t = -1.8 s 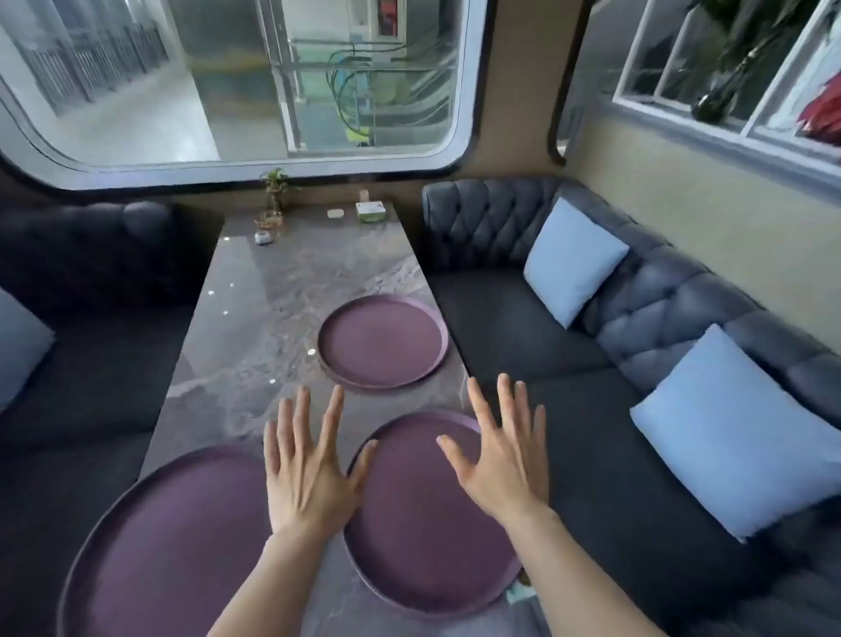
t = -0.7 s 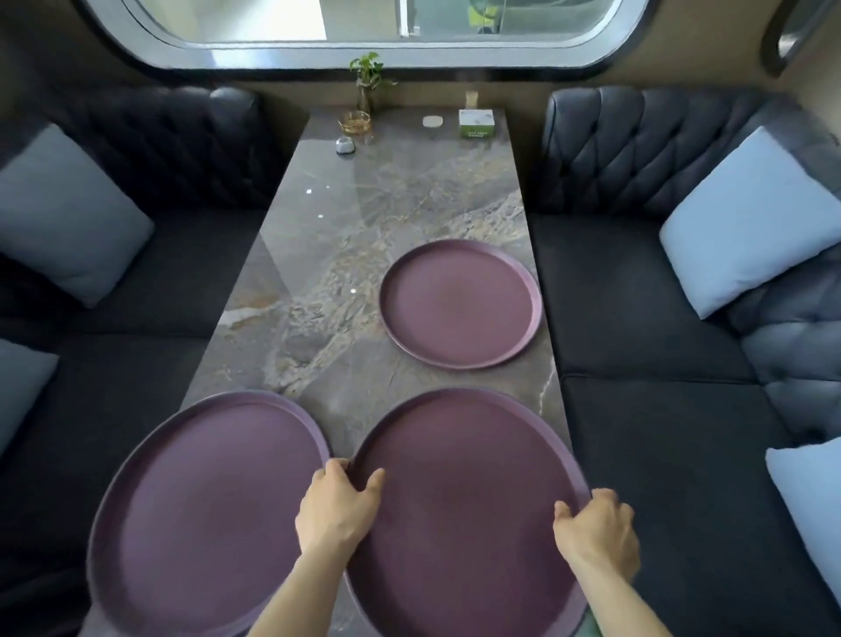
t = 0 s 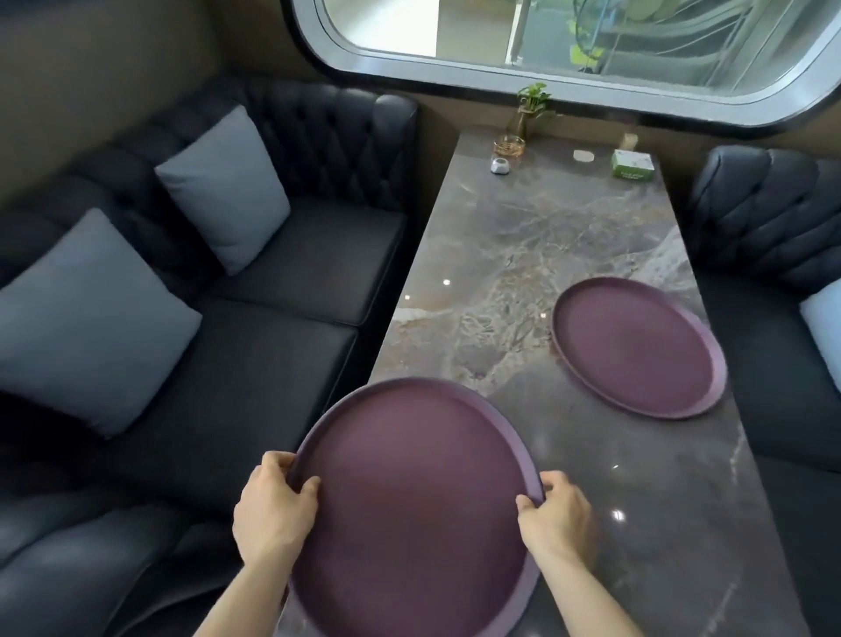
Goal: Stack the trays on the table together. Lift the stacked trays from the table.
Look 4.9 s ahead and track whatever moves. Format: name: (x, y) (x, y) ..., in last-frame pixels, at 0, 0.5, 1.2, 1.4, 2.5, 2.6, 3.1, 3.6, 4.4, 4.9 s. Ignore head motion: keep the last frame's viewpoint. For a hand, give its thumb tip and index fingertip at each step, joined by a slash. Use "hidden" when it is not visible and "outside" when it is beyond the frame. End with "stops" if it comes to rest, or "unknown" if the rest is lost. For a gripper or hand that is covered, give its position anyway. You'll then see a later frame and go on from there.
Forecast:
round purple tray: (414, 515) (408, 528) (406, 514) (408, 509) (647, 353) (644, 345) (632, 346) (597, 401) (517, 548) (521, 556)
left hand: (315, 478)/(296, 466) (320, 486)/(297, 462) (326, 471)/(295, 467) (323, 460)/(308, 468) (585, 295)/(563, 304) (591, 292)/(564, 300) (572, 305)/(541, 294) (517, 356)/(513, 357) (441, 448)/(438, 448) (440, 454)/(439, 451)
right hand: (524, 496)/(535, 486) (504, 506)/(531, 493) (494, 504)/(533, 497) (512, 507)/(530, 512) (752, 348)/(753, 362) (740, 340)/(743, 353) (712, 349)/(734, 347) (705, 406)/(705, 401) (644, 526)/(639, 519) (646, 535)/(645, 529)

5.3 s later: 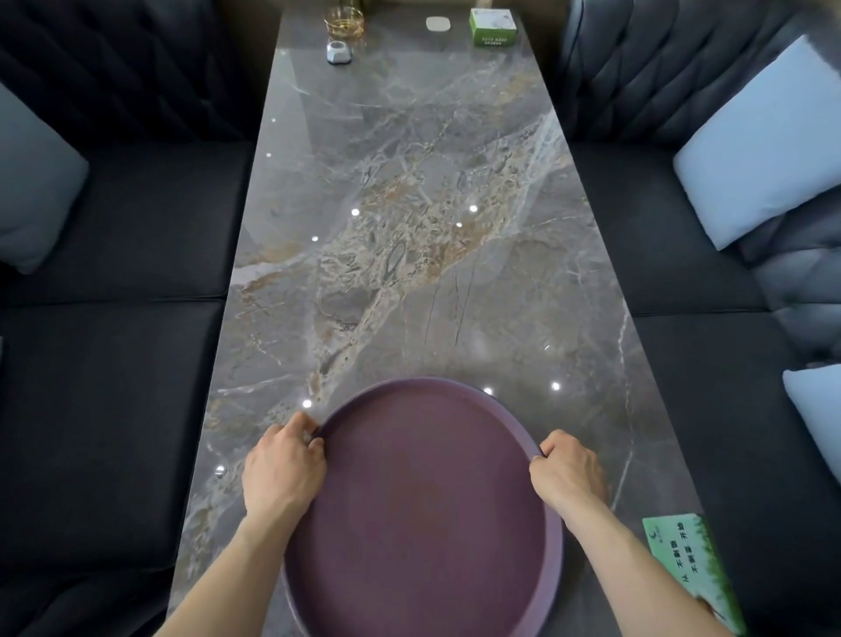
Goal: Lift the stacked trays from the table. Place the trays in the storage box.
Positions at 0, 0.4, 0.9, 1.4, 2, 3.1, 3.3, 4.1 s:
round purple tray: (423, 519) (421, 536) (412, 491) (325, 436) (283, 483) hidden hidden hidden
left hand: (311, 439)/(315, 434) (315, 463)/(296, 467) (294, 447)/(265, 447) (119, 423)/(56, 379) outside unknown
right hand: (547, 460)/(542, 454) (537, 488)/(562, 500) (540, 460)/(547, 434) (520, 349)/(535, 311) (492, 323)/(472, 301) unknown

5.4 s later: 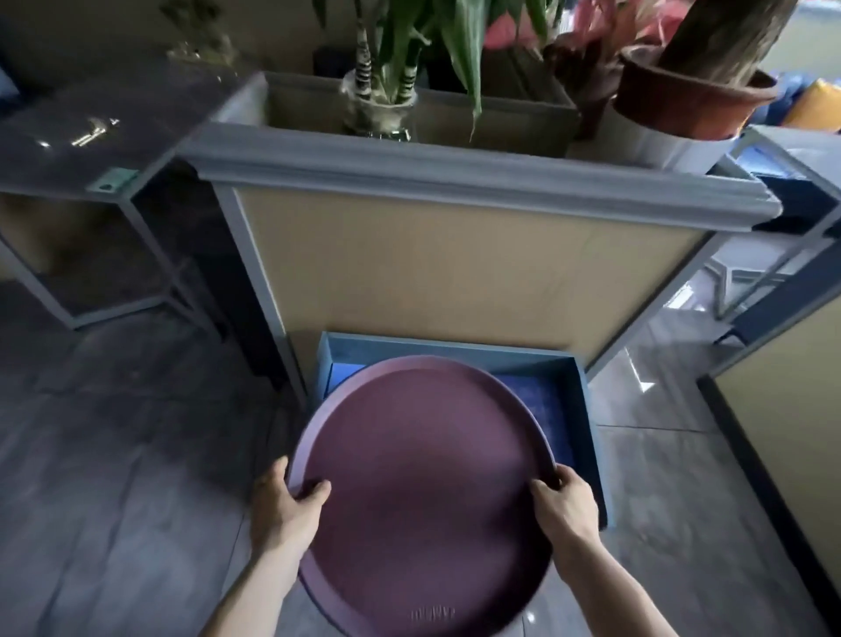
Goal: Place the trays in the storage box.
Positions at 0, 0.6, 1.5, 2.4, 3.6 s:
round purple tray: (423, 499) (431, 478) (433, 467) stops
left hand: (330, 487)/(292, 466) (353, 463)/(314, 450) (362, 456)/(328, 441) (434, 497)/(393, 430) (395, 472)/(328, 429)
right hand: (536, 489)/(531, 479) (529, 466)/(531, 456) (527, 457)/(522, 438) (458, 496)/(480, 443) (493, 477)/(539, 455)

